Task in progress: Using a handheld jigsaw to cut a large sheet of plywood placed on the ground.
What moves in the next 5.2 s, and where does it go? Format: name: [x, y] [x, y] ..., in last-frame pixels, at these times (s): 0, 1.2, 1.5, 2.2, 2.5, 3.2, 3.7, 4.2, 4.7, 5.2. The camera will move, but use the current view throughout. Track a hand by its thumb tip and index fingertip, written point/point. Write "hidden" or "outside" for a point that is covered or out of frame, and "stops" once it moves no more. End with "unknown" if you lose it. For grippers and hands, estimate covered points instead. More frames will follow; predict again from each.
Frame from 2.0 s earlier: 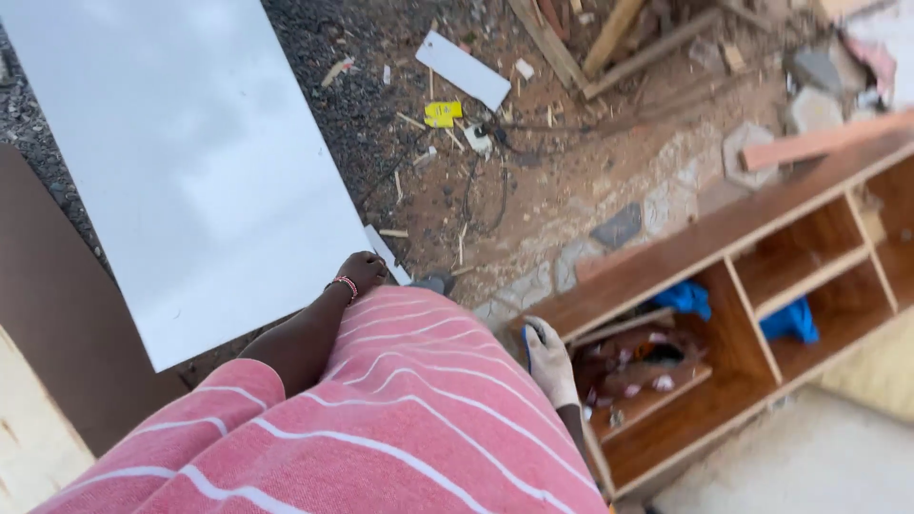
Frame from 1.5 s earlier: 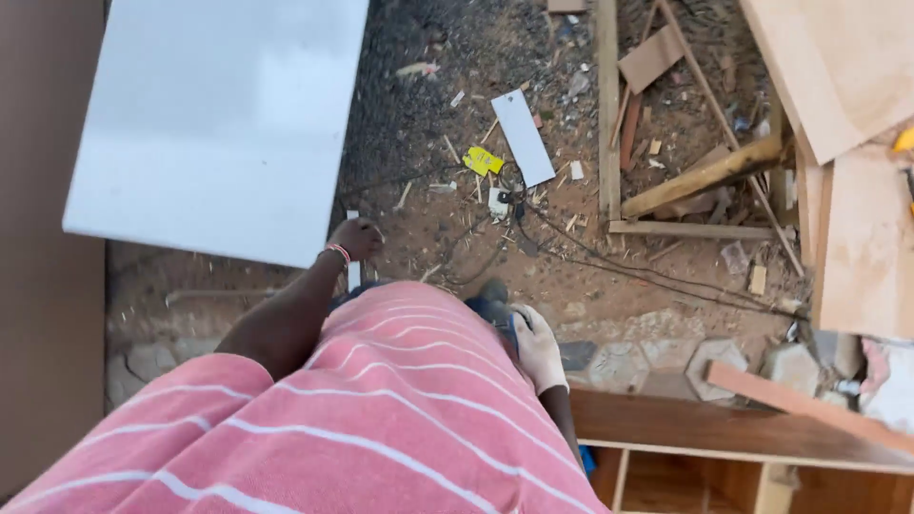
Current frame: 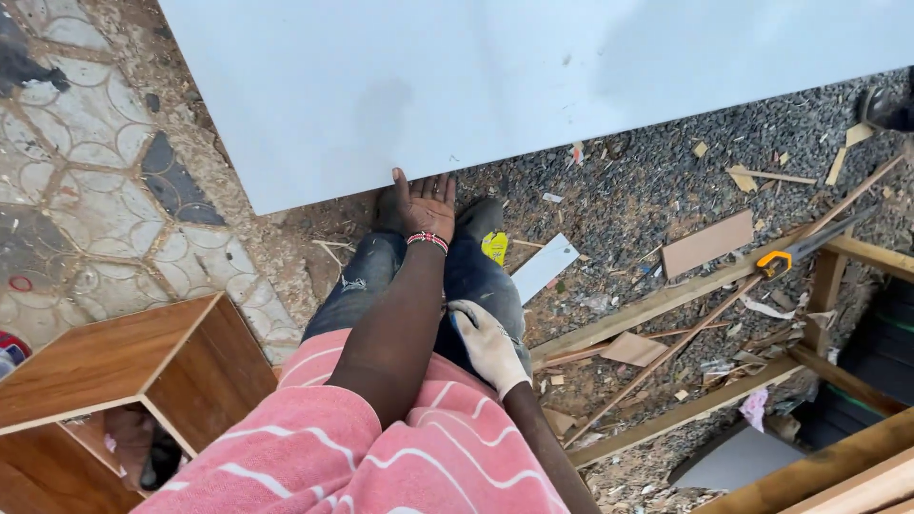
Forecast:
left hand: [393, 166]/[420, 173] [623, 103]/[624, 110] [677, 85]/[664, 102] [726, 133]/[694, 162] [713, 76]/[698, 112] [662, 170]/[676, 185] [641, 171]/[655, 189] [634, 183]/[638, 184] [712, 141]/[724, 164] [768, 111]/[760, 139]
right hand: [452, 312]/[444, 304] [699, 243]/[676, 241] [758, 201]/[732, 199] [841, 97]/[806, 106] outside outside outside outside outside outside

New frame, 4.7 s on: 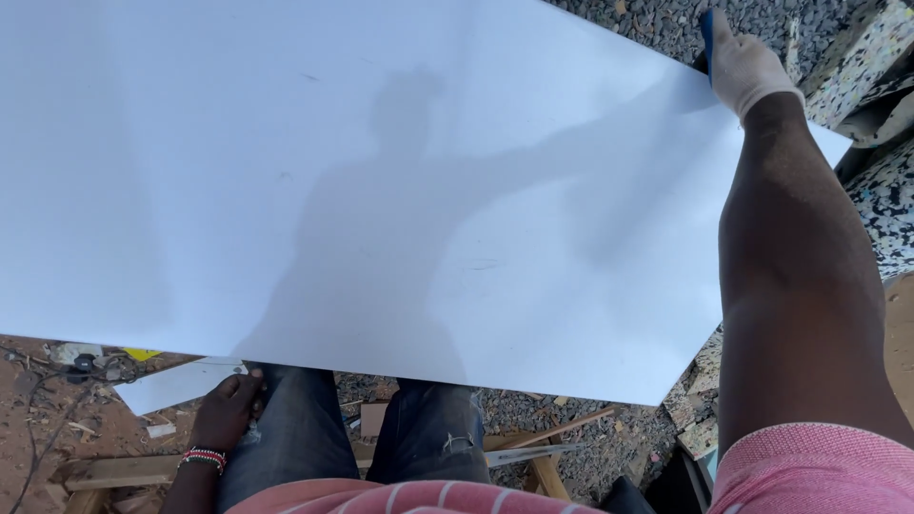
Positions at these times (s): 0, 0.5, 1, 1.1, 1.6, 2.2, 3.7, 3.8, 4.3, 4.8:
left hand: [258, 369]/[263, 400] [321, 368]/[312, 391] [341, 325]/[316, 310] [348, 308]/[258, 263] [371, 281]/[246, 230] [280, 324]/[250, 265] outside outside outside outside
right hand: [734, 59]/[717, 6] [815, 113]/[804, 61] [827, 88]/[832, 90] [819, 68]/[829, 101] [549, 19]/outside [253, 272]/[257, 214] [108, 504]/[127, 483] outside outside outside

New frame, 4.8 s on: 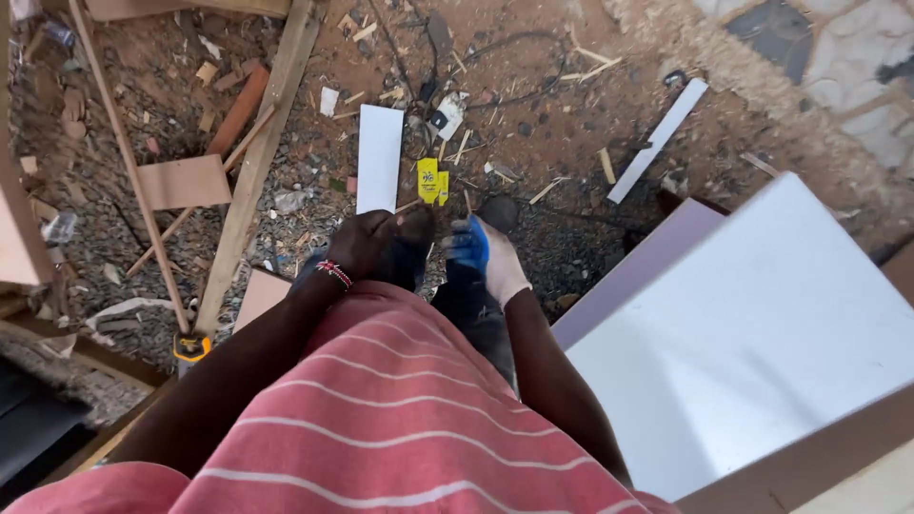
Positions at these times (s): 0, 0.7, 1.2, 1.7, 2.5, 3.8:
left hand: [401, 216]/[398, 227] [365, 217]/[374, 236] [250, 33]/[271, 34] outside outside outside
right hand: [468, 214]/[451, 224] [368, 181]/[375, 192] outside outside outside outside

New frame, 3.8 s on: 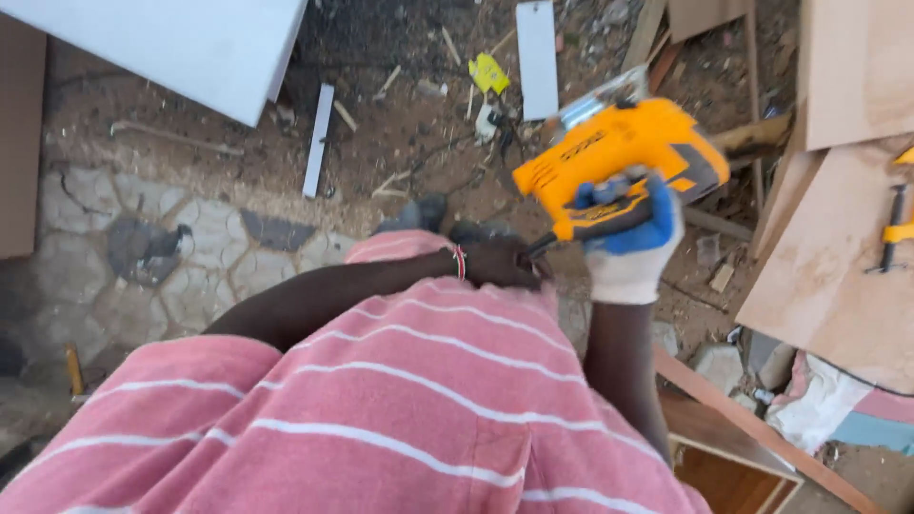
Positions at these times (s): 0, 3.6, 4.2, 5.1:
orange corded jigsaw: [617, 168] outside outside outside
left hand: [537, 286]/[544, 275] outside outside outside
right hand: [653, 180]/[635, 180] [159, 5]/[164, 0] outside outside

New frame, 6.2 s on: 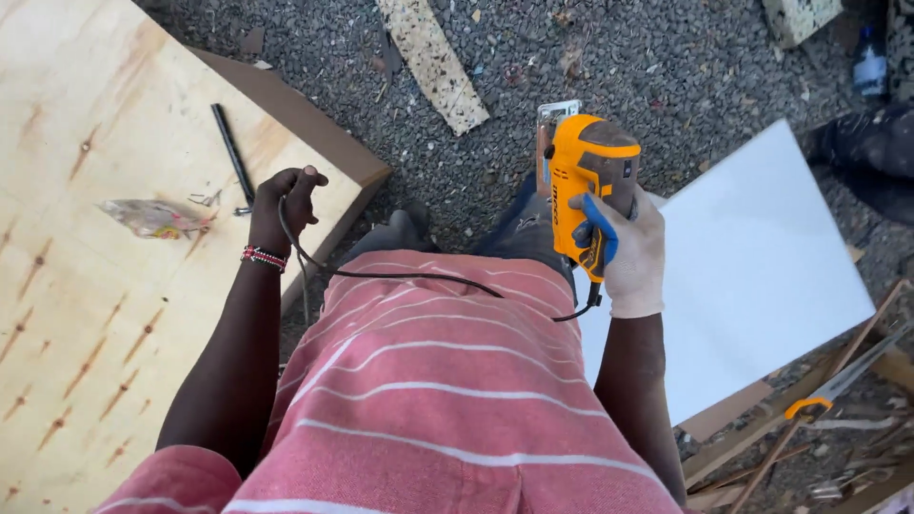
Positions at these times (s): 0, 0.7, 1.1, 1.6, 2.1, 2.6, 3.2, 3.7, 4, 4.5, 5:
orange corded jigsaw: [587, 186] [714, 16] [648, 46] [607, 50] [586, 35] [572, 37] outside outside outside outside outside
left hand: [311, 168]/[323, 181] [561, 146]/[557, 155] [559, 95]/[553, 114] [504, 140]/[506, 141] [497, 156]/[499, 154] [494, 155]/[497, 154] [448, 153]/[448, 154] [324, 130]/[318, 136] [236, 70]/[201, 114] [263, 76]/[222, 157] [269, 74]/[224, 155]
right hand: [580, 188]/[582, 190] [699, 23]/[705, 34] [653, 43]/[655, 48] [608, 46]/[606, 63] [586, 32]/[585, 52] [569, 33]/[571, 49] outside outside outside outside outside

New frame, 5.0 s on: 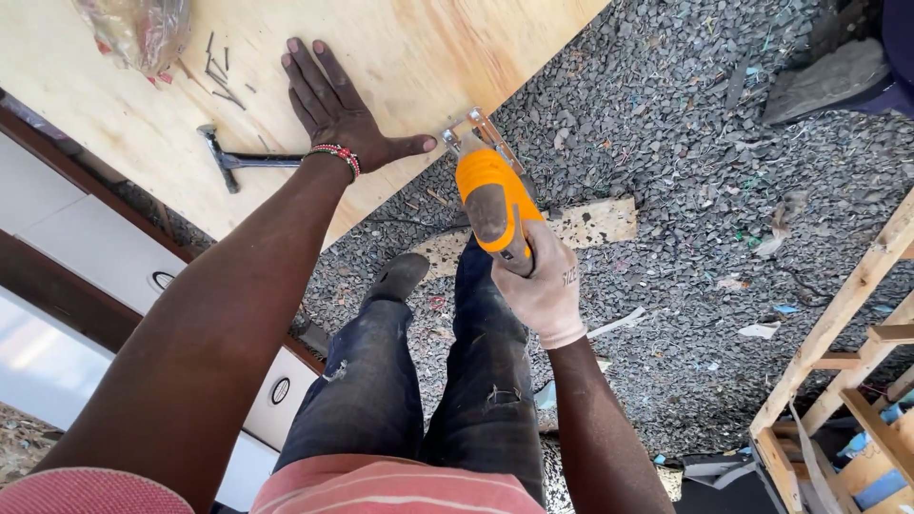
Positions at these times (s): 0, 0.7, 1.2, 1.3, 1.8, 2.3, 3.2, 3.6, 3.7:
orange corded jigsaw: [494, 200] [474, 180] [451, 156] [449, 153] [427, 121] [392, 74] [394, 58] [417, 42] [422, 40]
left hand: [439, 143]/[315, 46] [441, 151]/[319, 53] [446, 150]/[325, 56] [447, 150]/[326, 58] [432, 139]/[328, 59] [443, 131]/[339, 60] [566, 248]/[550, 179] [429, 284]/[430, 271] [323, 290]/[323, 295]
right hand: [505, 259]/[512, 250] [477, 244]/[491, 234] [449, 218]/[465, 211] [448, 215]/[467, 208] [428, 184]/[453, 172] [399, 137]/[421, 138] [412, 71]/[400, 72] [440, 50]/[433, 62] [440, 48]/[433, 61]

